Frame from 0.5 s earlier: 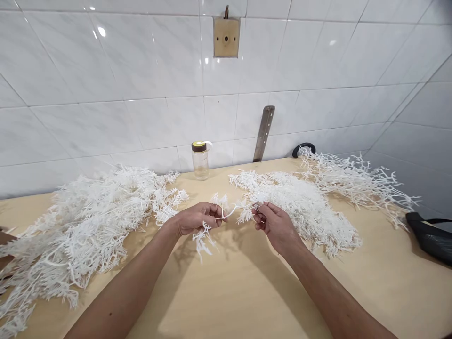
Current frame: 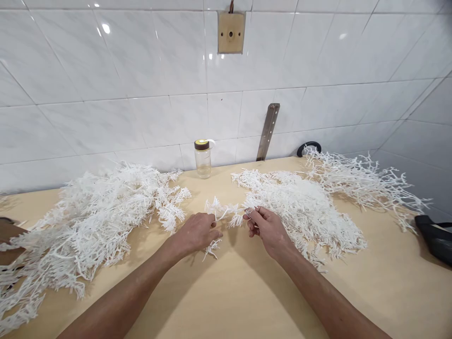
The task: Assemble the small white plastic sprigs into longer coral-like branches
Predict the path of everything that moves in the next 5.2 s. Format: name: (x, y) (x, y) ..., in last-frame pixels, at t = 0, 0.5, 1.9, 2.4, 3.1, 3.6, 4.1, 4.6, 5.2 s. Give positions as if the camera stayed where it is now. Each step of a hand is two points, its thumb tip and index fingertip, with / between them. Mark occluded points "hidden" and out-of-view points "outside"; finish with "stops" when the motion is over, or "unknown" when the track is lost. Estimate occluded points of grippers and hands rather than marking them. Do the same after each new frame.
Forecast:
white plastic coral branch: (218, 226) (234, 229) (233, 235) (227, 240) (227, 241) (226, 219) (227, 224) (223, 222) (227, 227)
left hand: (218, 232)/(211, 235) (217, 223)/(217, 222) (233, 221)/(235, 216) (237, 213)/(238, 215) (240, 209)/(233, 219) (238, 206)/(231, 212) (237, 212)/(231, 217) (233, 209)/(225, 213) (239, 212)/(229, 221)
right hand: (245, 210)/(247, 219) (246, 210)/(247, 219) (240, 212)/(242, 222) (241, 212)/(242, 222) (238, 216)/(239, 226) (251, 208)/(247, 207) (246, 207)/(248, 218) (242, 211)/(241, 221) (246, 223)/(247, 226)

